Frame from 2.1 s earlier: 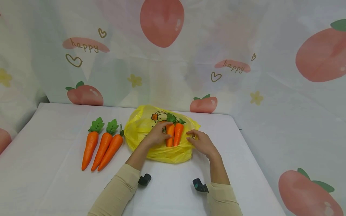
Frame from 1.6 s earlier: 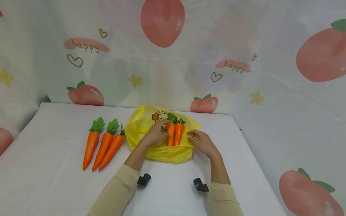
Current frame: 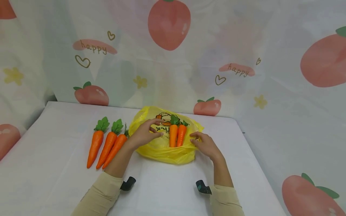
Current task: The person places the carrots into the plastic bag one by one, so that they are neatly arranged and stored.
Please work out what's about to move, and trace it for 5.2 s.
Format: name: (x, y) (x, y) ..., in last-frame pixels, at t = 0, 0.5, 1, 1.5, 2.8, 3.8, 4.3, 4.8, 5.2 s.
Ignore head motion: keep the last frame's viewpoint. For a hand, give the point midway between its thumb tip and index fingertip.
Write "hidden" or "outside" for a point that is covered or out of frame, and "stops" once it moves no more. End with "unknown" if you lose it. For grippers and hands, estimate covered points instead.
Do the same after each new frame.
left hand: (171, 128) (167, 129) (161, 131) (155, 135) (119, 126) (107, 126) (105, 129) (109, 134) (109, 135)

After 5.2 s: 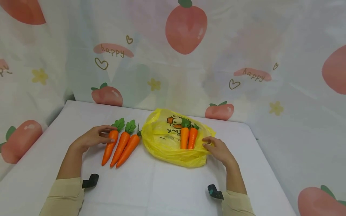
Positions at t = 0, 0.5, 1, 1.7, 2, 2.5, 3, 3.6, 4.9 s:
orange carrot with green leaves: (110, 143) (111, 144) (111, 142) (111, 139) (112, 137) (118, 134) (123, 133) (130, 129) (154, 129)
left hand: (123, 135) (123, 135) (123, 135) (123, 130) (124, 128) (129, 126) (134, 125) (141, 121) (165, 121)

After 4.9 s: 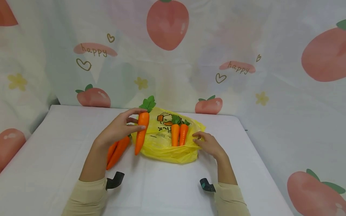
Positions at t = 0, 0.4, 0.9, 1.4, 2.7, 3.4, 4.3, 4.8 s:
orange carrot with green leaves: (142, 128) (150, 129) (157, 130) (160, 131) (165, 133) (166, 131) (166, 134) (167, 134)
left hand: (153, 120) (162, 120) (168, 122) (171, 124) (174, 125) (175, 124) (175, 127) (176, 128)

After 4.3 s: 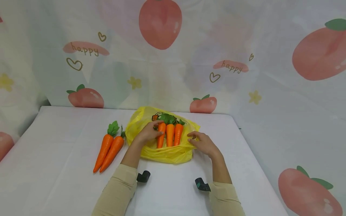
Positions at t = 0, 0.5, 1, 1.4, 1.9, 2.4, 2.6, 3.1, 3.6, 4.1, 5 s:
left hand: (170, 127) (171, 128) (171, 128) (171, 129) (171, 129) (171, 129) (171, 128) (168, 127) (167, 125) (166, 128) (157, 133)

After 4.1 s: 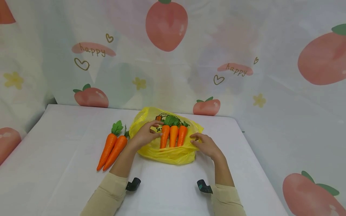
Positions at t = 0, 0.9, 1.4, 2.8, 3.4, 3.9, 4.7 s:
left hand: (169, 129) (160, 133) (149, 137) (118, 131) (117, 134) (119, 137) (120, 140)

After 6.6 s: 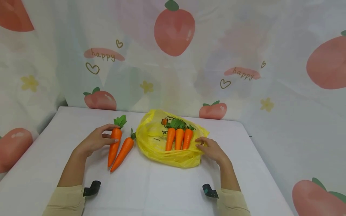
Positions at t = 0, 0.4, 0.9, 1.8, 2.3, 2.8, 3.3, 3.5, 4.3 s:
orange carrot with green leaves: (115, 143) (116, 140) (123, 137) (133, 132) (143, 132) (151, 133) (159, 135) (161, 136) (165, 135)
left hand: (126, 133) (128, 130) (135, 127) (144, 122) (154, 123) (163, 124) (171, 126) (173, 127) (175, 126)

